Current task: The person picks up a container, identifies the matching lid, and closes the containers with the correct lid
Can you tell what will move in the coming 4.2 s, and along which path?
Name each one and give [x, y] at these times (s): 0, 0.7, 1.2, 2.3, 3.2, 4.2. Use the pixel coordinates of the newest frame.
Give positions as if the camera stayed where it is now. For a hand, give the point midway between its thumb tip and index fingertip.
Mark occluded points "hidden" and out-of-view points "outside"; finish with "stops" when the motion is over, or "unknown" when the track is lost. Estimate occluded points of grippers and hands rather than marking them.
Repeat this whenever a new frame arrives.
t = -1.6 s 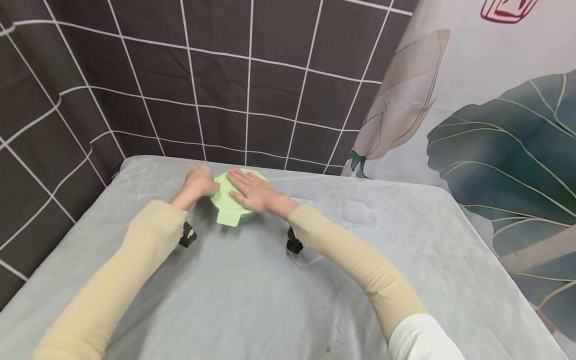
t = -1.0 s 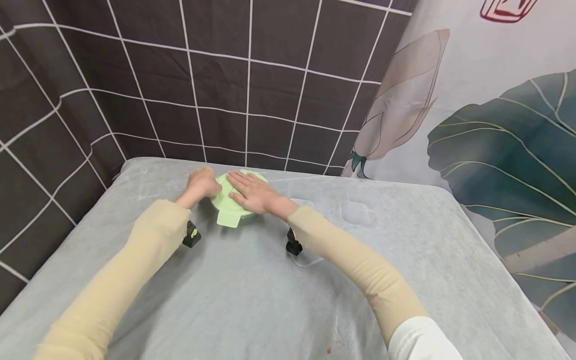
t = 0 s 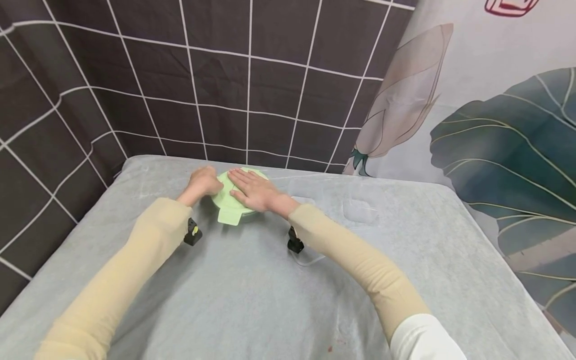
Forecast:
left hand: [217, 186] [219, 181] [218, 181] [222, 193] [234, 209] [237, 216]

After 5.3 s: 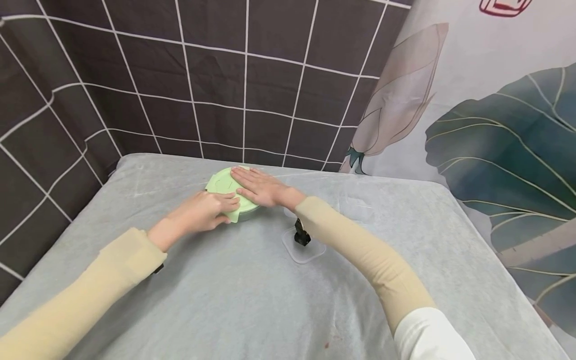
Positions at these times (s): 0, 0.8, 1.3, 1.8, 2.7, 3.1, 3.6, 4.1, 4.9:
left hand: [237, 214] [238, 214] [238, 215] [239, 214] [238, 215] [242, 212] [246, 209] [252, 201] [271, 200]
right hand: [235, 181] [236, 181] [235, 181] [236, 181] [236, 181] [235, 180] [241, 181] [258, 184] [278, 192]

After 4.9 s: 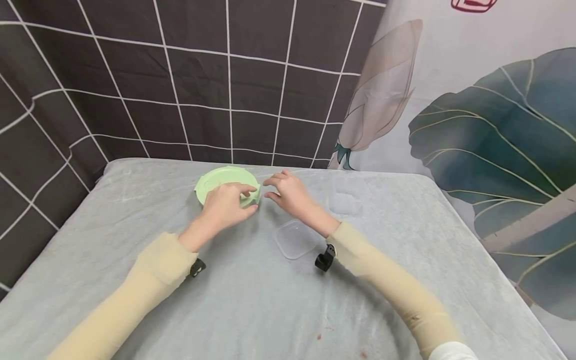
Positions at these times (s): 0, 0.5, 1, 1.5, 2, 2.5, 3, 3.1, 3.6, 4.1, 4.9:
left hand: [259, 198] [273, 195] [283, 192] [285, 190] [285, 191] [287, 193] [290, 195] stops
right hand: [266, 190] [288, 187] [301, 192] [308, 200] [314, 212] [313, 223] [309, 229] stops

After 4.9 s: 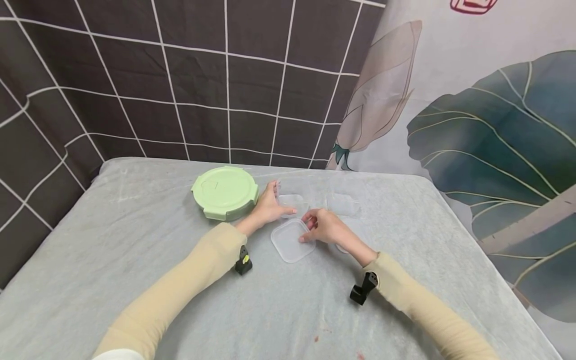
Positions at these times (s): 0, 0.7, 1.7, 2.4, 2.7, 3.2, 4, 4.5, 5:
clear square plastic lid: [293, 240] [298, 239] [310, 219] [310, 199] [308, 191] [302, 183] [292, 178] [290, 182] [290, 187]
right hand: [305, 233] [311, 227] [323, 208] [327, 192] [327, 186] [322, 178] [311, 173] [304, 177] [300, 186]

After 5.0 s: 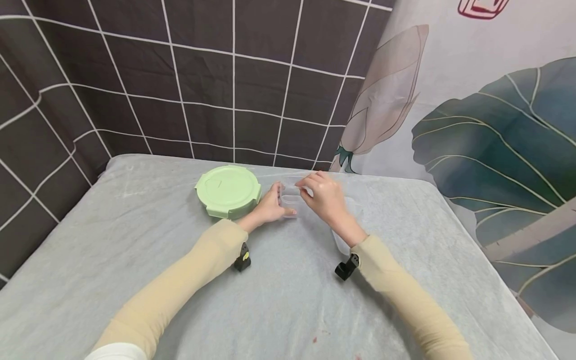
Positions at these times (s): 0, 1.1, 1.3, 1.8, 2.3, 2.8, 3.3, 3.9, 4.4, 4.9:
right hand: [303, 186] [298, 199] [298, 197] [293, 177] [290, 180] stops

